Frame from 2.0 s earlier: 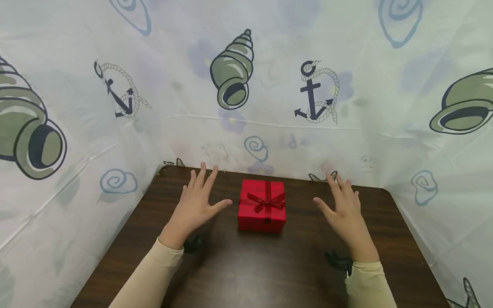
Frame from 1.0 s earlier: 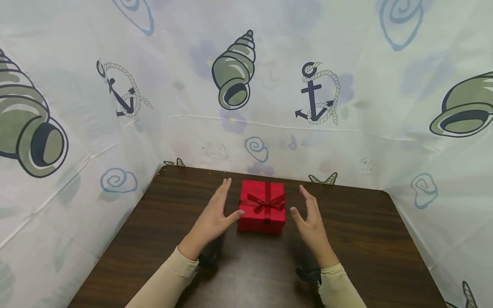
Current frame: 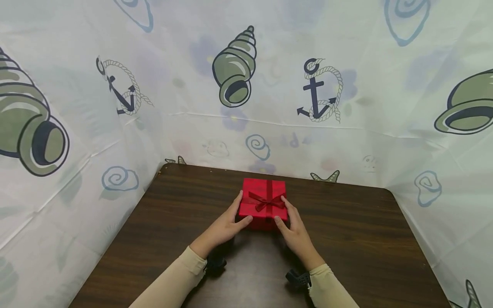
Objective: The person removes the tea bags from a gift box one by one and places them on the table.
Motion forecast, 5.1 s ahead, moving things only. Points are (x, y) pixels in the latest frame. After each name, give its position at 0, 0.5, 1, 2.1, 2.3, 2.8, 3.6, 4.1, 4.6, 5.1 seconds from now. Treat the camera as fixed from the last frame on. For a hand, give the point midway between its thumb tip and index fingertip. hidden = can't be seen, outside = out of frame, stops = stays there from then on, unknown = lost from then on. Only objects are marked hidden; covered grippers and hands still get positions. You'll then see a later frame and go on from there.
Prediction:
red gift box lid with ribbon bow: (263, 199) (263, 199) (263, 199) (265, 197) (265, 196) (264, 192) (242, 191) (224, 190) (210, 188) (204, 188)
right hand: (271, 206) (274, 207) (275, 207) (277, 207) (277, 207) (277, 205) (257, 205) (239, 202) (225, 199) (219, 201)

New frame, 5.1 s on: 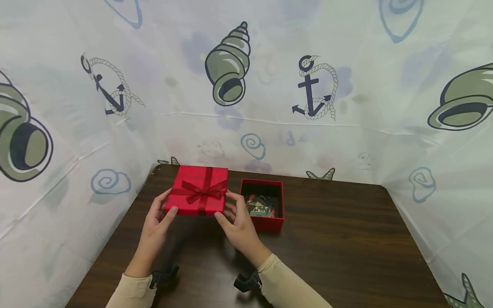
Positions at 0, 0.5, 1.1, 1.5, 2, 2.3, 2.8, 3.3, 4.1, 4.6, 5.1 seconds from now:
red gift box lid with ribbon bow: (198, 190) (198, 197) (201, 201) (201, 204) stops
left hand: (169, 198) (167, 203) (172, 206) (174, 207) (173, 206) (173, 209) (174, 209) (175, 209) (176, 208) (198, 204) (234, 186)
right hand: (215, 203) (211, 218) (213, 219) (211, 221) (210, 222) (210, 223) (209, 224) (207, 225) (206, 222) (240, 198) (262, 185)

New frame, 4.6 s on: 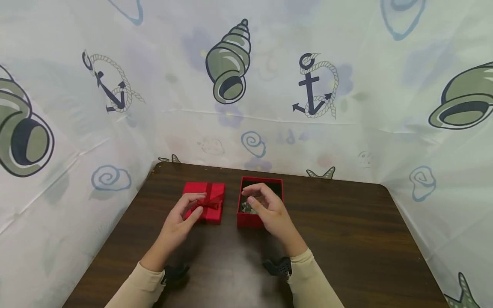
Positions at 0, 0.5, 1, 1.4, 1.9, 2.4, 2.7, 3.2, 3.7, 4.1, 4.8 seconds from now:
left hand: (198, 202) (234, 184) (247, 185) (251, 191) (251, 195) stops
right hand: (240, 195) (262, 183) (262, 184) (263, 187) (263, 191) (258, 192) (253, 194) (248, 196) (245, 198) (245, 202) (244, 203)

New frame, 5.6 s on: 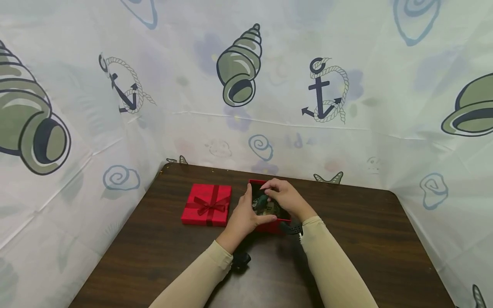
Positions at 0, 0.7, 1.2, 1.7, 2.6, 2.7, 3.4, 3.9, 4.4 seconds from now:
green and black tea bag: (263, 201) (268, 186) (273, 182) (284, 186) (321, 197) (320, 197) (311, 200) (304, 203) (303, 201)
right hand: (256, 191) (263, 184) (273, 175) (278, 187) (317, 197) (317, 196) (307, 197) (299, 200) (296, 204)

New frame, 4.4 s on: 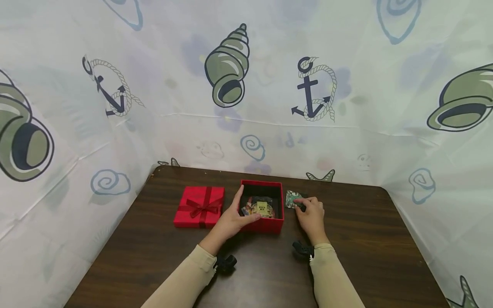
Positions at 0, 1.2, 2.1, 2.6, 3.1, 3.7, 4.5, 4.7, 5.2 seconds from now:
right hand: (288, 203) (294, 197) (257, 187) (247, 193) (249, 193) (250, 198) (248, 203) (248, 206) (249, 196)

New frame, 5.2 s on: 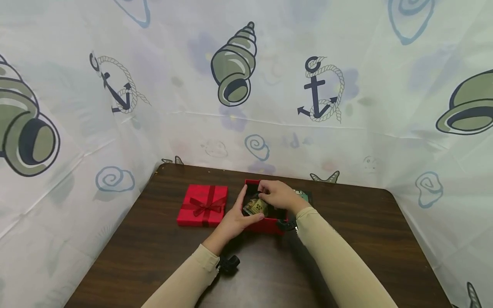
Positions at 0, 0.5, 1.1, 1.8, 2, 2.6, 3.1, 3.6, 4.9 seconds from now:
yellow and black tea bag: (258, 205) (258, 200) (265, 187) (269, 196) (269, 196) (297, 190) (333, 194) (333, 199) (328, 202)
right hand: (253, 196) (253, 189) (259, 189) (267, 199) (267, 199) (291, 193) (325, 193) (330, 199) (320, 203)

